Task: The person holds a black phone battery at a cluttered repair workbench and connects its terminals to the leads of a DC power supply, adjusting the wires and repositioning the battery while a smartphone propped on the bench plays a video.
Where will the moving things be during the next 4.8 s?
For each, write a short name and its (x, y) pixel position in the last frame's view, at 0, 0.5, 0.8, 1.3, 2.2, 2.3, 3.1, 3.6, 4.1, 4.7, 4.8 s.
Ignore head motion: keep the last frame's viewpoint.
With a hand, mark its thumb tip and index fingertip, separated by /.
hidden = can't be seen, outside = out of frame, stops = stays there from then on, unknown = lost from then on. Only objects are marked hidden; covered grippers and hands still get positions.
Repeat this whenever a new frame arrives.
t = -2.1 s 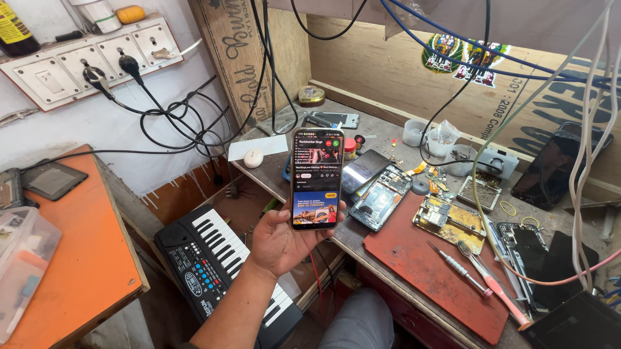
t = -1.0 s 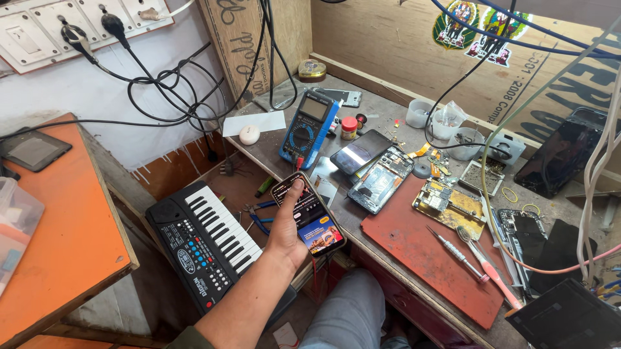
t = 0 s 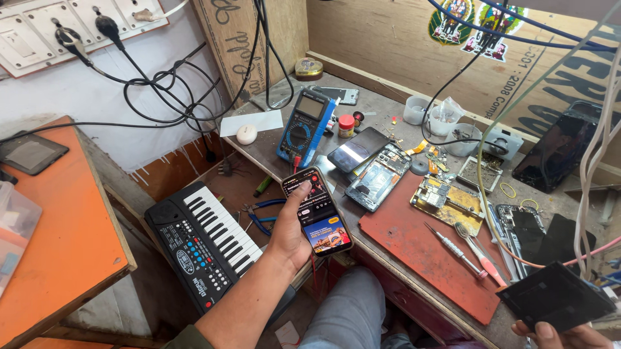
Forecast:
smartphone with lit screen: (317, 211) (315, 210) (315, 201) (266, 150) (306, 115) (307, 115) (305, 121) stops
black phone battery: (555, 299) (557, 299) (555, 299) (552, 300) (549, 304) (550, 304) (548, 300) (547, 301) (542, 293) stops
left hand: (305, 185)/(320, 188) (294, 179)/(316, 183) (288, 179)/(309, 178) (290, 149)/(262, 142) (332, 126)/(304, 87) (332, 126)/(302, 87) (469, 243)/(461, 214) (524, 285)/(519, 262) (526, 301)/(530, 252) (527, 302)/(534, 256) (526, 302)/(535, 259)
right hand: (541, 306)/(540, 296) (540, 309)/(540, 301) (539, 307)/(537, 305) (539, 307)/(535, 305) (536, 319)/(531, 312) (538, 319)/(533, 314) (546, 329)/(556, 331) (540, 333)/(551, 326) (532, 334)/(542, 322) (619, 336)/(600, 311) outside/(609, 302)

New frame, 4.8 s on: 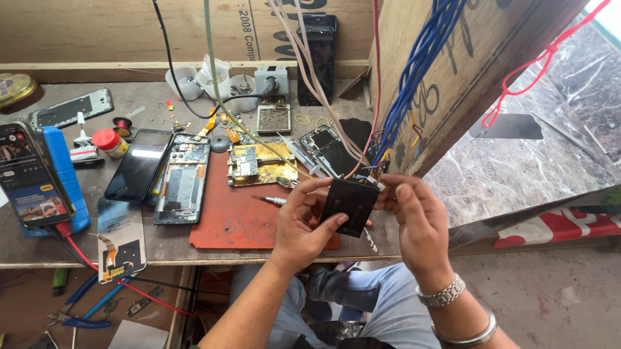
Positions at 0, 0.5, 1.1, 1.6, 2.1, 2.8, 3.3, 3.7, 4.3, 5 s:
black phone battery: (349, 207) (349, 207) (344, 210) (336, 206) (335, 208) (357, 240) (371, 235) (356, 237) (257, 245) (261, 251)
small silver L-shaped piece: hidden hidden hidden hidden hidden hidden (370, 187) (355, 190) (246, 203) (267, 207)
bundle of blue power leads: (415, 78) (416, 74) (418, 66) (418, 64) (415, 74) (416, 77) (417, 77) (410, 79) (367, 127) (367, 127)
left hand: (344, 219)/(332, 181) (344, 219)/(332, 183) (339, 217)/(328, 185) (332, 211)/(320, 180) (329, 212)/(322, 182) (359, 203)/(360, 197) (375, 197)/(371, 194) (352, 200)/(353, 197) (246, 211)/(252, 212) (262, 218)/(260, 221)
right hand: (406, 189)/(387, 179) (387, 172)/(377, 170) (392, 166)/(384, 166) (394, 173)/(384, 168) (400, 177)/(390, 172) (391, 175)/(385, 167) (394, 171)/(388, 168) (391, 170)/(386, 168) (364, 229)/(380, 198) (281, 218)/(278, 201)

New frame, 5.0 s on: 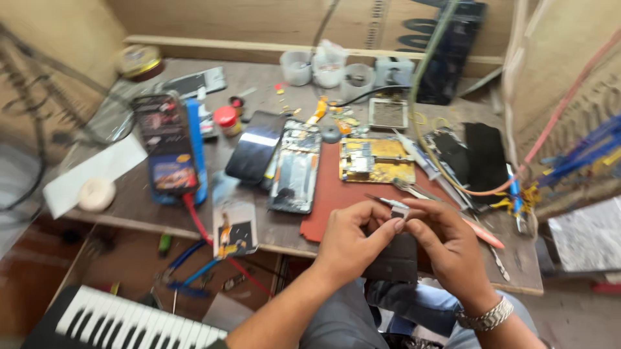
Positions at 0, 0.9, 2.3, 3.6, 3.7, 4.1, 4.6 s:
black phone battery: (393, 258) (362, 224) (365, 202) (344, 217) stops
small silver L-shaped piece: (399, 211) (427, 216) (429, 219) (389, 221) (384, 225) (403, 192) (413, 205)
pink and white toothbrush: (466, 225) (466, 225) (466, 225) (466, 225) (466, 225) (462, 214) (458, 201)
silver precision screwdriver: (391, 203) (391, 203) (391, 203) (391, 203) (391, 203) (391, 203) (403, 196)
left hand: (398, 223)/(392, 225) (345, 188)/(364, 179) (352, 185)/(355, 183) (334, 212)/(347, 195) (331, 208)/(344, 191) (332, 209)/(340, 193) (334, 211)/(340, 196)
right hand: (412, 225)/(407, 206) (439, 220)/(439, 205) (431, 226)/(435, 198) (400, 230)/(397, 221) (396, 231)/(395, 224) (412, 202)/(413, 190) (420, 212)/(421, 205)

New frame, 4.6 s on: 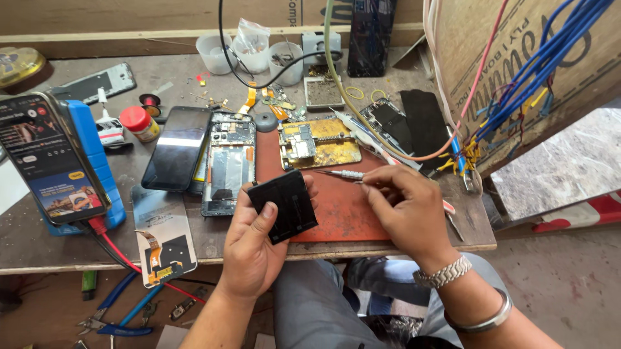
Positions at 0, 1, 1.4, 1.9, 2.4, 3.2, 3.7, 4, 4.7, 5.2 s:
black phone battery: (282, 207) (284, 206) (283, 207) (277, 203) (266, 202) (254, 203) (243, 206) (247, 207) (265, 199) (247, 203)
small silver L-shaped piece: (360, 182) (340, 222) (381, 191) hidden hidden (317, 207) (328, 192) (335, 183) (350, 163) (351, 163)
left hand: (272, 204)/(277, 186) (273, 205)/(274, 188) (272, 205)/(273, 189) (263, 201)/(268, 182) (242, 196)/(265, 169) (225, 202)/(256, 176) (216, 202)/(240, 181) (219, 202)/(243, 180) (240, 193)/(264, 166) (220, 198)/(246, 175)
right hand: (368, 189)/(368, 181) (350, 244)/(345, 231) (383, 202)/(381, 188) (345, 223)/(343, 215) (323, 267)/(316, 256) (323, 216)/(320, 210) (310, 252)/(305, 249) (304, 242)/(300, 236) (358, 172)/(358, 163) (297, 235)/(296, 223)

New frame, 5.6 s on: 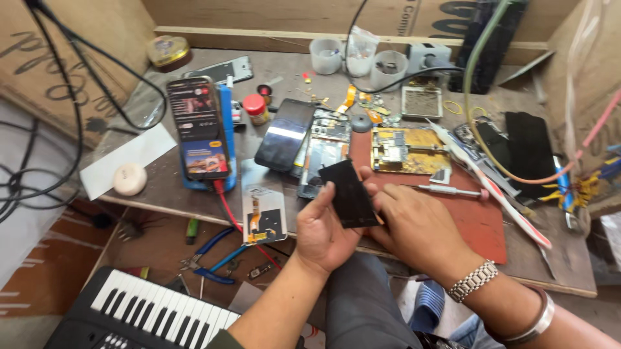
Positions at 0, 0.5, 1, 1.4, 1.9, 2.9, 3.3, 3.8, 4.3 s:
black phone battery: (349, 194) (351, 195) (367, 199) (368, 197) (374, 201) stops
left hand: (326, 184)/(355, 168) (330, 185)/(359, 170) (348, 188)/(373, 173) (354, 189)/(371, 169) (363, 196)/(373, 172) stops
right hand: (369, 228)/(378, 209) (437, 268)/(445, 265) (469, 302)/(466, 296) (489, 328)/(481, 309) (539, 251)/(555, 237) (535, 248)/(538, 240) (521, 237)/(521, 231) (516, 234)/(518, 229) (503, 231)/(514, 223)

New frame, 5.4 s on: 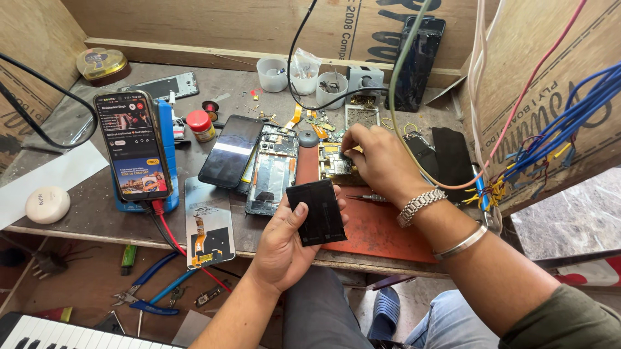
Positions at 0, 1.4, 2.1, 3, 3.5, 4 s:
black phone battery: (316, 212) (316, 212) (316, 213) (446, 220) (448, 226) (445, 227)
bundle of blue power leads: (568, 121) (568, 121) (568, 121) (568, 121) outside outside
left hand: (301, 203)/(320, 184) (302, 203)/(320, 184) (304, 204)/(319, 184) (442, 212)/(441, 194) (443, 215)/(442, 200) (441, 215)/(438, 203)
right hand: (348, 154)/(350, 146) (360, 191)/(364, 185) (521, 272)/(523, 255) (555, 218)/(587, 195) (559, 197)/(544, 172) (526, 199)/(523, 175)

